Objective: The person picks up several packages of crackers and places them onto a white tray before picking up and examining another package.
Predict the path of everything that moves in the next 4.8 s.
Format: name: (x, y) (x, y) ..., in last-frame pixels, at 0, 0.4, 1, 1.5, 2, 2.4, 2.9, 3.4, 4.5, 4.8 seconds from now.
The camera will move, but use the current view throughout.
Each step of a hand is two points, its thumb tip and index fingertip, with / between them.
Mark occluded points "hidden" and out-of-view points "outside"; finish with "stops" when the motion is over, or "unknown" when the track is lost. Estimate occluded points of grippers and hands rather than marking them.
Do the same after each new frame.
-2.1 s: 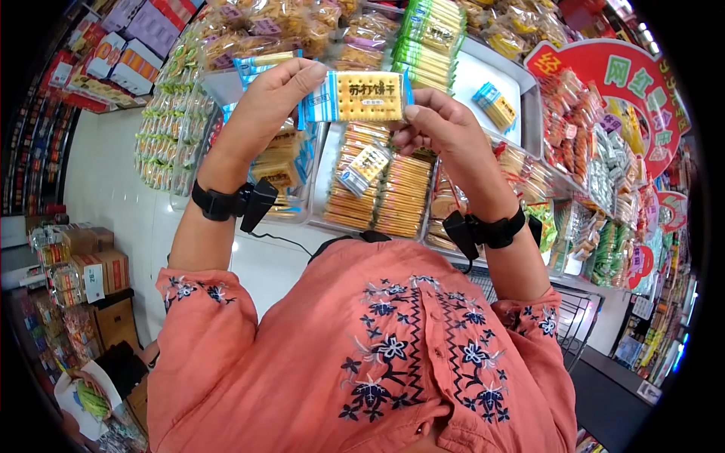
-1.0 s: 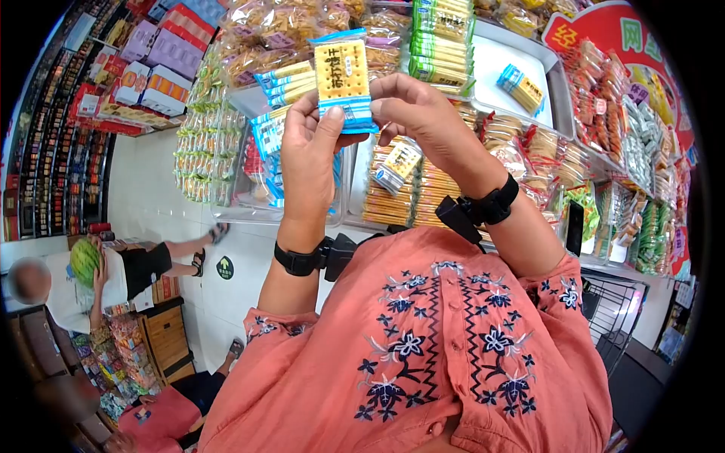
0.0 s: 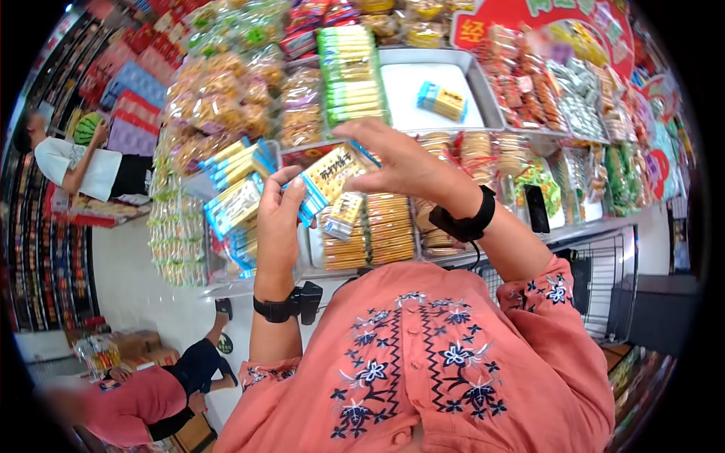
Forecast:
blue and yellow soda cracker packet: (333, 177) (398, 171) (441, 94) (438, 99) stops
blue and yellow soda cracker packet: (236, 205) (236, 205) (236, 205) (236, 205) (240, 202) (245, 201) (242, 194) (264, 207) (278, 188) (289, 172)
left hand: (299, 181)/(302, 171) (372, 154)/(372, 150) (342, 172)/(339, 168) (336, 185)/(332, 178) (224, 214)/(201, 203) (239, 227)/(217, 199) (216, 232)/(215, 213) (221, 241)/(229, 222) (224, 215)/(236, 208) (249, 201)/(254, 191)
right hand: (349, 186)/(337, 132) (427, 182)/(418, 145) (455, 100)/(467, 88) (450, 107)/(459, 89) (435, 82)/(430, 78) (351, 158)/(346, 152) (267, 198)/(266, 186) (261, 204)/(257, 201) (290, 185)/(284, 177) (307, 166)/(300, 159)

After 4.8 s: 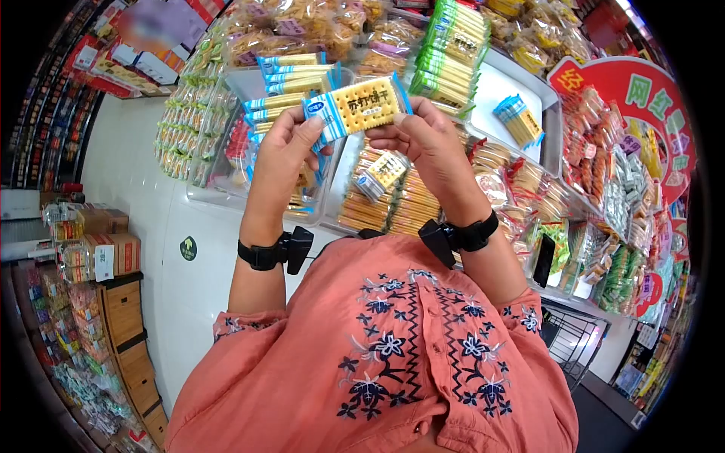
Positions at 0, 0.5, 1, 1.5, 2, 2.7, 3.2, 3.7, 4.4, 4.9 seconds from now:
blue and yellow soda cracker packet: (359, 109) (378, 98) (377, 102) (395, 121) (526, 103) (522, 115) stops
left hand: (318, 118)/(322, 111) (342, 109)/(341, 101) (348, 114)/(346, 98) (376, 119)/(380, 114) (354, 114)/(357, 108) (345, 129)/(346, 122) (263, 119)/(254, 102) (276, 143)/(267, 115) (270, 152)/(263, 133) (264, 153)/(253, 135)
right hand: (400, 115)/(390, 104) (415, 109)/(408, 99) (416, 116)/(414, 96) (407, 150)/(413, 97) (522, 116)/(537, 102) (522, 125)/(536, 111) (539, 112)/(546, 101) (602, 179)/(597, 163) unknown

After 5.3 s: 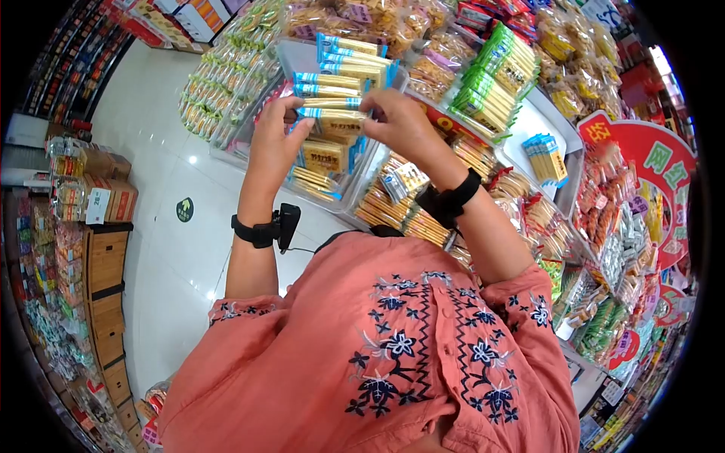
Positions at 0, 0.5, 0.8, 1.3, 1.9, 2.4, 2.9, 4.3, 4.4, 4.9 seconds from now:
joined pair of blue soda cracker packets: (332, 109) (351, 121) (358, 110) (369, 105) (382, 100) (386, 104) (388, 106) (394, 109) stops
left hand: (309, 122)/(300, 102) (302, 105)/(305, 98) (302, 102)/(313, 97) (345, 128)/(332, 91) (366, 140)/(343, 93) (354, 145)/(336, 95) (354, 148)/(337, 97) (339, 150)/(332, 91) stops
right hand: (365, 123)/(367, 110) (390, 103)/(388, 104) (398, 96)/(396, 99) (416, 91)/(408, 93) (446, 94)/(428, 86) (456, 93)/(438, 85) (459, 91)/(442, 86) (471, 87)/(459, 73) (472, 87)/(460, 74) (478, 93)/(461, 78)

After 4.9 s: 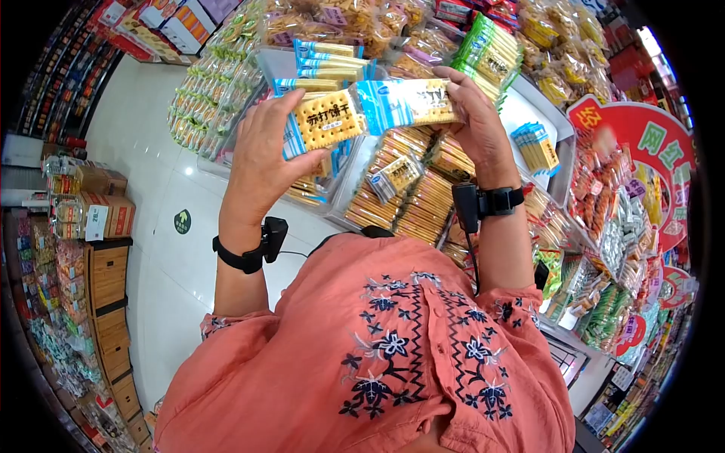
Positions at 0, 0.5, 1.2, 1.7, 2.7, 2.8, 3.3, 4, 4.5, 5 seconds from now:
joined pair of blue soda cracker packets: (372, 110) (364, 112) (368, 102) (367, 83) (386, 113) (385, 113) (382, 115) (377, 120) (376, 114) (376, 82)
left hand: (316, 153)/(302, 92) (308, 151)/(299, 95) (323, 152)/(299, 92) (325, 119)/(316, 95) (269, 106)/(331, 120) (266, 104)/(331, 118) (264, 105)/(332, 121) (275, 112)/(331, 118) (280, 108)/(337, 119) (309, 107)/(339, 106)
right hand: (454, 85)/(437, 71) (449, 92)/(432, 74) (456, 97)/(438, 78) (440, 108)/(419, 86) (476, 82)/(458, 81) (478, 80)/(459, 80) (475, 81)/(454, 80) (453, 83)/(431, 98) (456, 83)/(438, 94) (458, 90)/(445, 77)

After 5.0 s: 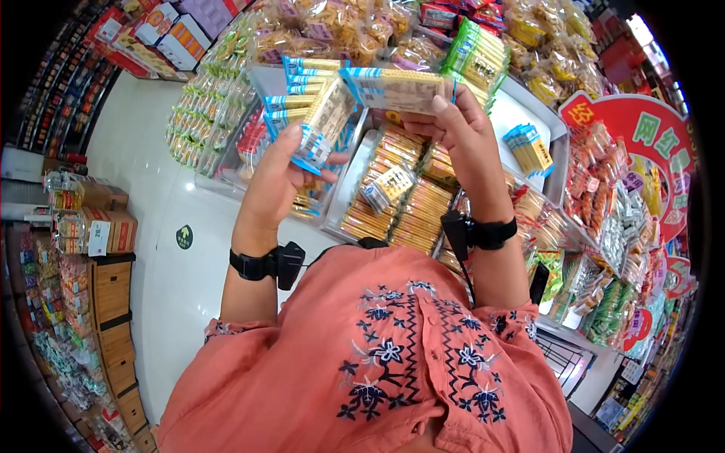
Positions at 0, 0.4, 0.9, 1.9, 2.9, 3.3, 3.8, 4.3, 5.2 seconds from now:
joined pair of blue soda cracker packets: (358, 96) (348, 105) (338, 117) (410, 126) (556, 133) (546, 141) stops
left hand: (294, 125)/(325, 122) (340, 128)/(342, 102) (335, 126)/(346, 110) (400, 165)/(394, 110) (401, 153)/(396, 137) (396, 160)/(392, 144) (399, 166)/(395, 151) (398, 172)/(391, 157) (397, 179)/(392, 162)
right hand: (438, 99)/(426, 86) (387, 147)/(393, 104) (367, 166)/(373, 122) (413, 141)/(395, 113) (572, 134)/(563, 134) (561, 138)/(553, 143) (555, 143)/(553, 152) (538, 155)/(556, 140) (538, 160)/(558, 143)

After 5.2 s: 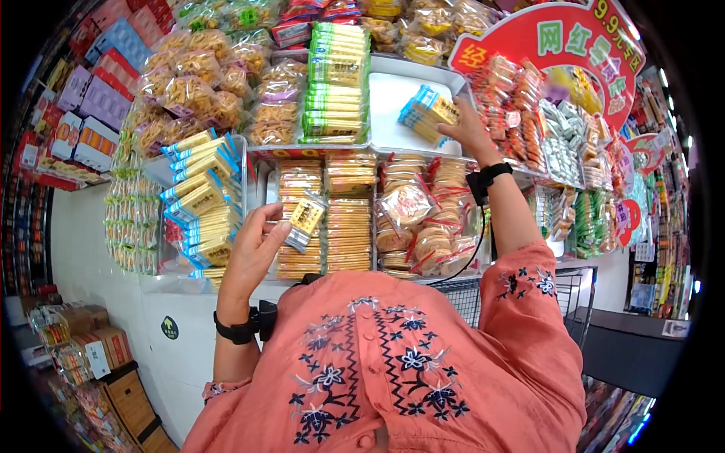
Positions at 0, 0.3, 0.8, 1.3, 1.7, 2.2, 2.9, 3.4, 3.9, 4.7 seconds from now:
blue and yellow soda cracker packet: (196, 200) (196, 200) (196, 200) (197, 209) (199, 217) (203, 220) (210, 214) (219, 217) (243, 189) (449, 99)
left hand: (286, 225)/(281, 208) (251, 221)/(250, 203) (183, 221)/(170, 204) (180, 227)/(164, 214) (172, 229)/(176, 225) (171, 234)/(177, 225) (186, 250)/(172, 228) (182, 235)/(183, 218) (190, 224)/(195, 208) (207, 211)/(211, 199)
right hand: (440, 126)/(454, 99) (446, 113)/(464, 85) (336, 153)/(330, 133) (242, 205)/(241, 192) (226, 202)/(228, 184) (223, 204)/(223, 201) (239, 203)/(222, 189) (240, 200)/(237, 195) (275, 174)/(268, 170) (473, 110)/(468, 109)

